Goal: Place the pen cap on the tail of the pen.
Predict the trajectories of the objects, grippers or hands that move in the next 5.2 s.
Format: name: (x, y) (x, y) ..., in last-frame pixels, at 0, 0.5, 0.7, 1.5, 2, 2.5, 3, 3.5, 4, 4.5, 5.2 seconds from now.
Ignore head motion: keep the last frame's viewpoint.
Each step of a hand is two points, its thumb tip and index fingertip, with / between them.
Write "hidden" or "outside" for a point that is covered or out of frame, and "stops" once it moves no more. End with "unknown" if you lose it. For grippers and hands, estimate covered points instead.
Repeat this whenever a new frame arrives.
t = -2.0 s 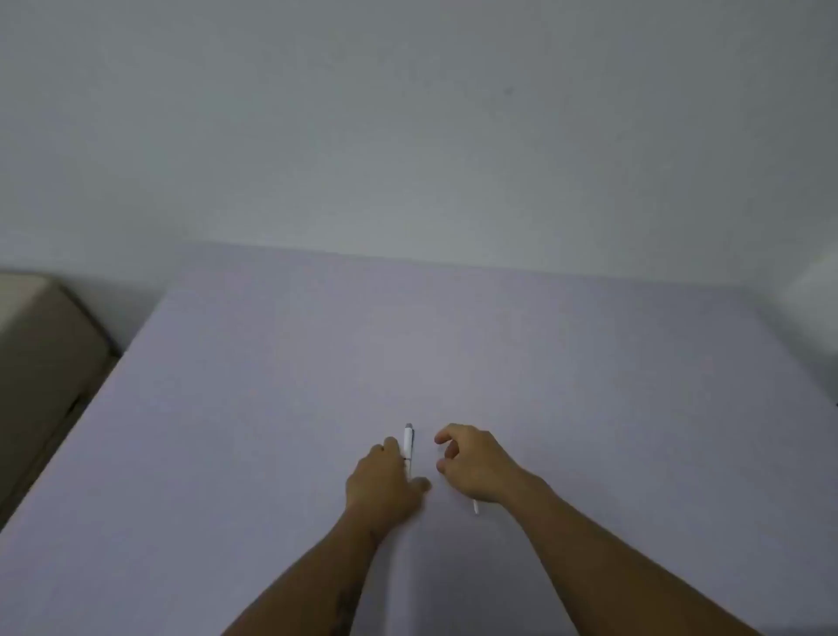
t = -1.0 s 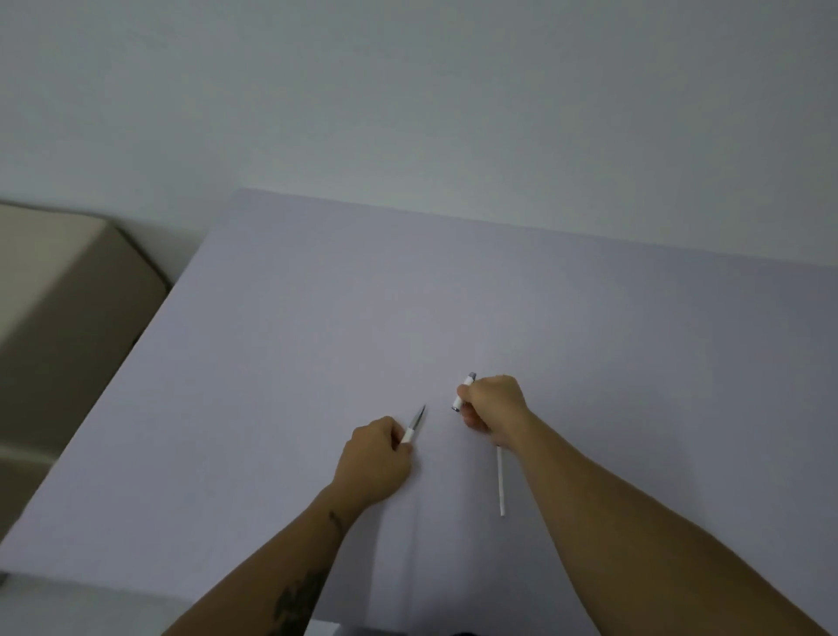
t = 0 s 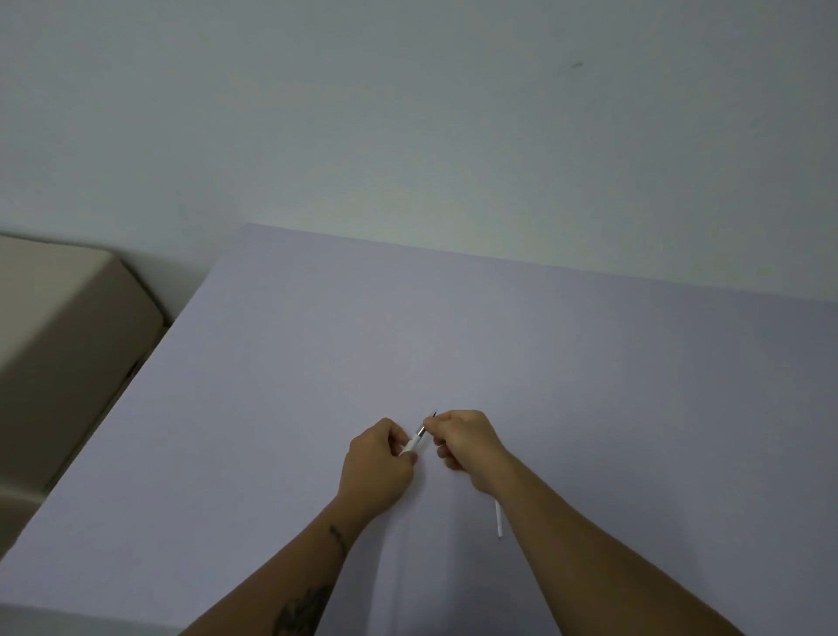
right hand: (428, 427)/(426, 434) (437, 423)/(424, 427) (429, 426)/(418, 422) (431, 415)/(422, 421) (428, 416)/(423, 420) (424, 407)/(421, 416) (422, 409)/(418, 417) (423, 411)/(414, 412) (429, 414)/(414, 411) (431, 412)/(420, 415) (436, 421)/(421, 417)

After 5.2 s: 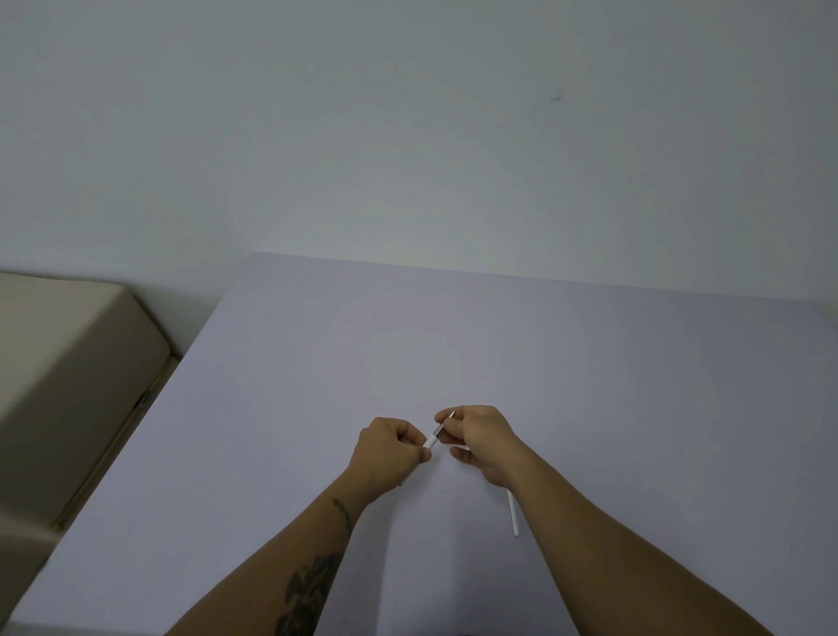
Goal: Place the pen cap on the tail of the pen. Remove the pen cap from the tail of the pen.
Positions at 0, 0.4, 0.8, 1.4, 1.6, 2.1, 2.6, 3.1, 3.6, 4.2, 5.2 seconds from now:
white pen barrel: (428, 443) (428, 444) (427, 445) (425, 445) (425, 445) (420, 445) (411, 444) (398, 457) (425, 455) (456, 458) (443, 474)
silver pen tip cone: (444, 425) (443, 426) (441, 425) (441, 425) (440, 427) (438, 424) (463, 433) (446, 438) (447, 441) stops
white pen refill: (512, 509) (512, 509) (512, 509) (512, 509) (512, 509) (512, 509) (512, 509) (512, 509) (512, 509) (512, 509) (506, 469)
dark-tipped clear pen refill: hidden hidden hidden hidden hidden hidden (422, 427) (407, 439) (436, 437) (530, 446) hidden
left hand: (425, 452)/(426, 450) (425, 450)/(427, 449) (424, 453)/(426, 451) (423, 453)/(423, 451) (422, 454)/(422, 451) (414, 450)/(418, 450) (403, 450)/(407, 454) (390, 461)/(397, 465) (424, 463)/(425, 460) (452, 463)/(452, 466) (438, 478)/(442, 481)
right hand: (449, 425)/(435, 422) (441, 422)/(437, 429) (440, 423)/(435, 424) (440, 423)/(435, 425) (441, 424)/(435, 428) (448, 427)/(431, 422) (472, 437)/(459, 443) (451, 447)/(454, 440) (440, 449)/(432, 446) (531, 458)/(531, 466) (506, 491)/(510, 488)

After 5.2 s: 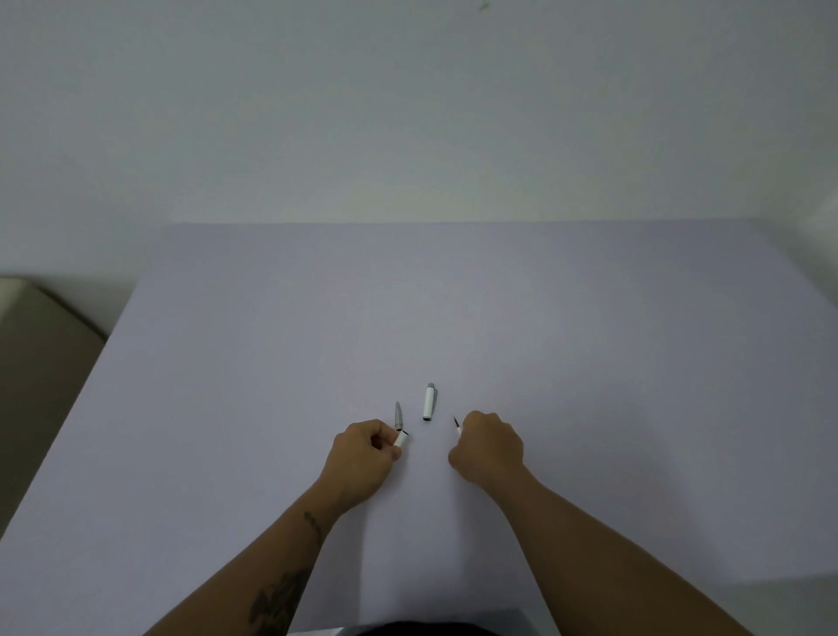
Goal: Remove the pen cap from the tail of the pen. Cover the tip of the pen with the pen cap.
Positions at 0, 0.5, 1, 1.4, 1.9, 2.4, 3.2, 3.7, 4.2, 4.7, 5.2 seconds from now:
white pen barrel: (399, 441) (392, 433) (382, 424) (362, 423) (340, 438) (357, 438) (370, 437) (386, 416) (381, 415) (375, 410) (375, 406)
silver pen tip cone: (398, 414) (398, 414) (398, 414) (398, 414) (377, 410) (376, 378) (384, 398) (398, 397) (391, 396) (382, 388) (381, 387)
white pen refill: (460, 429) (412, 387) (387, 403) (367, 400) (345, 414) (363, 414) (377, 420) hidden hidden hidden hidden
left hand: (395, 445)/(398, 448) (386, 436)/(392, 441) (380, 429)/(383, 433) (360, 431)/(361, 433) (338, 445)/(339, 446) (355, 444)/(356, 444) (365, 444)/(367, 444) (380, 422)/(387, 421) (375, 423)/(380, 422) (372, 416)/(375, 417) (374, 413)/(376, 413)
right hand: (466, 447)/(470, 443) (424, 379)/(424, 393) (395, 393)/(397, 406) (411, 406)/(411, 410) (388, 415)/(391, 420) (387, 383)/(388, 392) (393, 400)/(384, 408) (407, 396)/(396, 387) (382, 390)/(400, 404) (375, 385)/(388, 395) (378, 379)/(391, 389)

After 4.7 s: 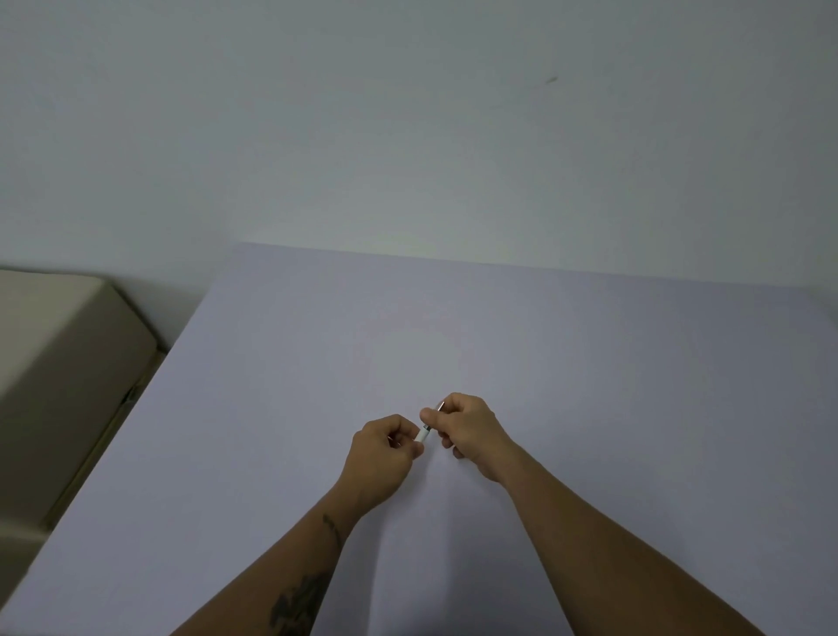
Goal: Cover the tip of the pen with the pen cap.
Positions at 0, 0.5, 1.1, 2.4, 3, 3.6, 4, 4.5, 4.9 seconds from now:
left hand: (417, 443)/(420, 443) (419, 439)/(421, 440) (421, 434)/(422, 434) stops
right hand: (423, 413)/(434, 423) (426, 407)/(437, 419) (431, 405)/(441, 418) (435, 412)/(429, 409) (430, 407)/(427, 410) (439, 405)/(426, 402) (433, 401)/(436, 413) (439, 405)/(439, 413) (443, 408)/(440, 415)

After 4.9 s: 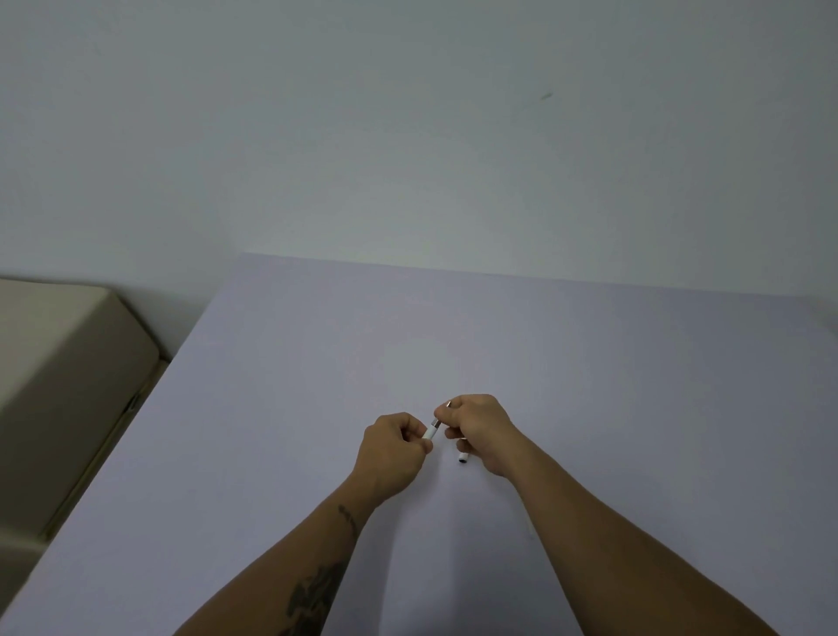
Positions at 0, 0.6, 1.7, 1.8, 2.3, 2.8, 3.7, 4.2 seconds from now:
white pen barrel: (428, 434) (430, 428) (435, 441) (425, 448) (402, 480) (412, 467) (423, 455) (471, 500)
white pen cap with clip: (463, 455) (463, 455) (463, 455) (463, 455) (467, 430) (445, 405) (436, 415) (465, 435)
silver pen tip cone: (443, 414) (443, 409) (448, 424) (437, 429) (412, 454) (422, 445) hidden hidden
left hand: (424, 441)/(426, 441) (427, 433)/(429, 436) (429, 445)/(434, 449) (421, 451)/(424, 458) (398, 479)/(402, 485) (404, 473)/(412, 477) (425, 467)/(420, 460) (424, 511)/(406, 447)
right hand: (441, 416)/(439, 423) (445, 416)/(431, 413) (447, 422)/(447, 426) (468, 431)/(468, 421) (464, 451)/(473, 435) (445, 418)/(439, 411) (431, 440)/(429, 441) (469, 459)/(470, 451)

